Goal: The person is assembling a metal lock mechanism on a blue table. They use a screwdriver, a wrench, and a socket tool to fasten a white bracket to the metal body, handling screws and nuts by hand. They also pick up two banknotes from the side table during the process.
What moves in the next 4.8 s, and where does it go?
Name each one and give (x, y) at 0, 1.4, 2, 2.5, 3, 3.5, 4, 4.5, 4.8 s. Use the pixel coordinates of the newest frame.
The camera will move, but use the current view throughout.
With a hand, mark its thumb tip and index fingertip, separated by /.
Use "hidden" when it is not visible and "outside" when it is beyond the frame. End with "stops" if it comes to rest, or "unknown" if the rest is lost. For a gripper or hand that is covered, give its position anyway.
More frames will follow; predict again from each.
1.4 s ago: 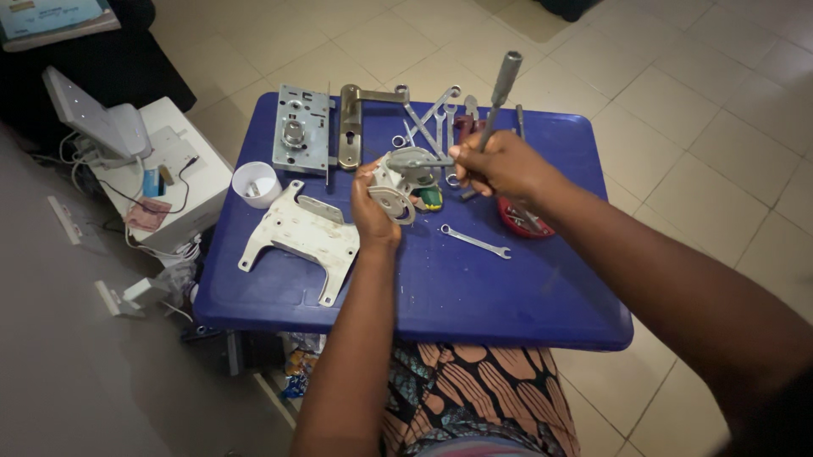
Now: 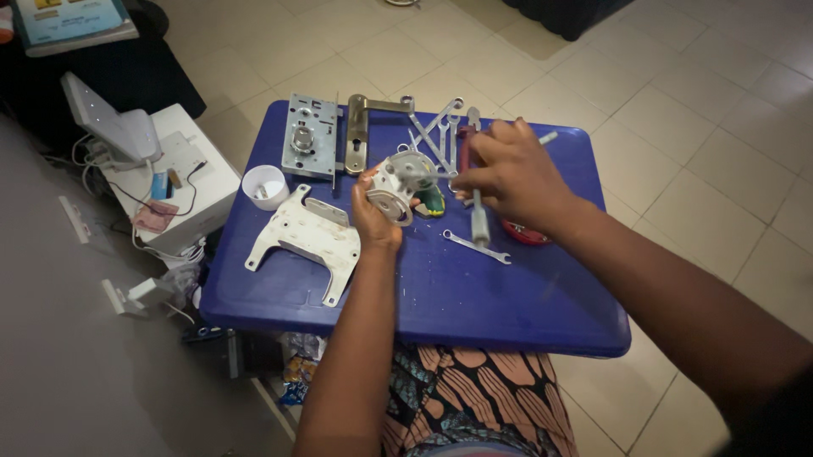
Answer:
white metal bracket with round side plates: (399, 187) (405, 190) (414, 190) (395, 179) (363, 174) (353, 156) (348, 160) (353, 162) (385, 168)
silver Y-shaped socket wrench: (480, 182) (487, 183) (479, 184) (471, 157) (407, 143) (387, 116) (376, 116) (382, 120) (416, 122)
folded pink banknotes: (155, 216) (155, 216) (155, 216) (155, 216) (155, 216) (155, 216) (155, 216) (147, 208) (149, 197)
left hand: (363, 179)/(382, 163) (373, 180)/(388, 164) (381, 179)/(393, 165) (353, 176)/(373, 160) (302, 166)/(314, 144) (203, 236)/(190, 222) (195, 237)/(178, 226) (165, 230)/(150, 216) (148, 216)/(145, 212)
right hand: (463, 204)/(457, 190) (459, 191)/(473, 195) (475, 195)/(467, 189) (454, 196)/(451, 159) (381, 156)/(409, 156) (367, 135)/(391, 136) (361, 133)/(373, 130) (365, 139)/(376, 132) (396, 143)/(405, 135)

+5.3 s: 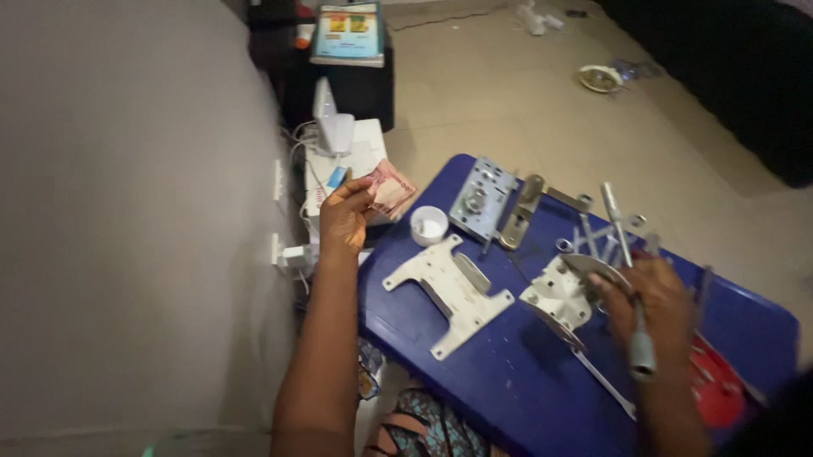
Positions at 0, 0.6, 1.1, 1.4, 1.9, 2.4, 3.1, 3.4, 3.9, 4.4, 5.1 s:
white metal bracket with round side plates: (567, 294) (732, 343) outside outside outside (749, 330) (540, 258) (528, 253) (530, 257) (530, 260) (524, 257)
silver Y-shaped socket wrench: (631, 273) outside outside outside outside outside (604, 249) (611, 260) (588, 265) (597, 264) (599, 261)
folded pink banknotes: (389, 189) (572, 269) (679, 375) (699, 395) (694, 381) hidden hidden hidden hidden hidden hidden
left hand: (369, 193)/(367, 183) (554, 272)/(572, 244) (659, 359)/(691, 344) (678, 376)/(712, 362) (674, 367)/(706, 352) (653, 293)/(667, 300) (488, 226)/(548, 224) (478, 234)/(528, 225) (489, 243)/(526, 227) (500, 246)/(520, 233) (496, 247)/(510, 231)
right hand: (595, 281)/(605, 277) (777, 337)/(795, 339) outside outside outside (793, 322)/outside (585, 250)/(589, 237) (593, 263)/(589, 248) (575, 269)/(570, 258) (577, 268)/(576, 252) (578, 271)/(594, 249)

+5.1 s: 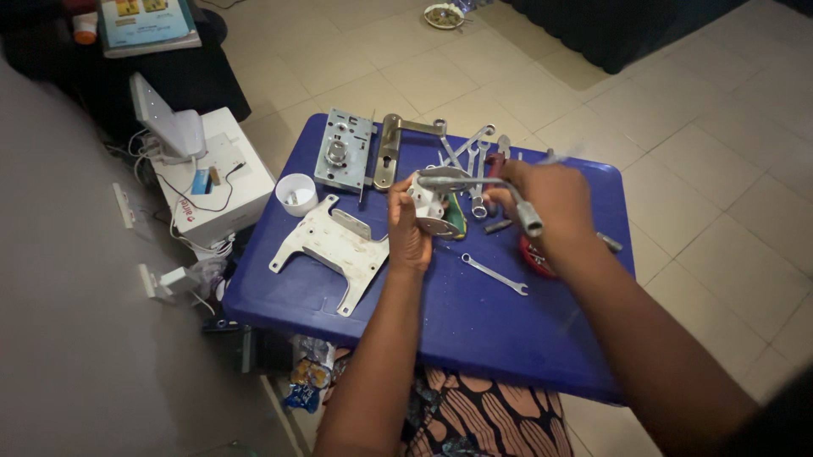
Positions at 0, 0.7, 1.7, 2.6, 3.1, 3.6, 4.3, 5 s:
silver Y-shaped socket wrench: (506, 184) (505, 188) (508, 184) (510, 204) (513, 211) (515, 214) (513, 183) (481, 145)
left hand: (402, 198)/(416, 178) (394, 196)/(413, 179) (398, 191)/(421, 180) (408, 191)/(423, 182) (413, 192)/(427, 183) (415, 190)/(426, 183) (405, 191)/(418, 185) (379, 190)/(420, 182)
right hand: (487, 200)/(498, 174) (507, 193)/(506, 178) (494, 185)/(491, 167) (510, 215)/(518, 192) (518, 218)/(512, 205) (519, 221)/(519, 208) (522, 189)/(526, 170) (484, 173)/(463, 162)

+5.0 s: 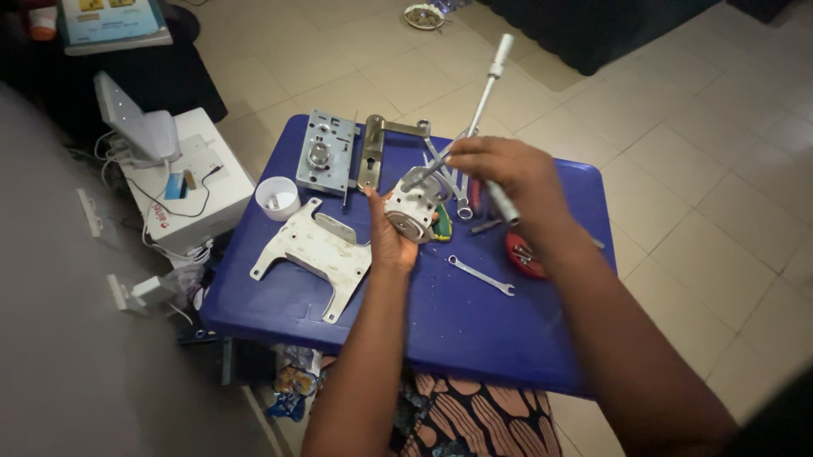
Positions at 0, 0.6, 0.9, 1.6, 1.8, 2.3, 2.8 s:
silver Y-shaped socket wrench: (467, 146) (480, 171) (479, 180) (474, 185) (471, 185) (467, 184) (473, 175)
left hand: (364, 191)/(405, 183) (364, 191)/(404, 179) (367, 191)/(403, 178) (369, 189)/(403, 178) (370, 190)/(402, 178) (373, 189)/(399, 177) (382, 182)/(402, 171)
right hand: (471, 174)/(450, 163) (463, 177)/(462, 165) (463, 181)/(471, 179) (459, 187)/(473, 186) (457, 187)/(473, 185) (454, 186)/(469, 184) (469, 184)/(460, 176)

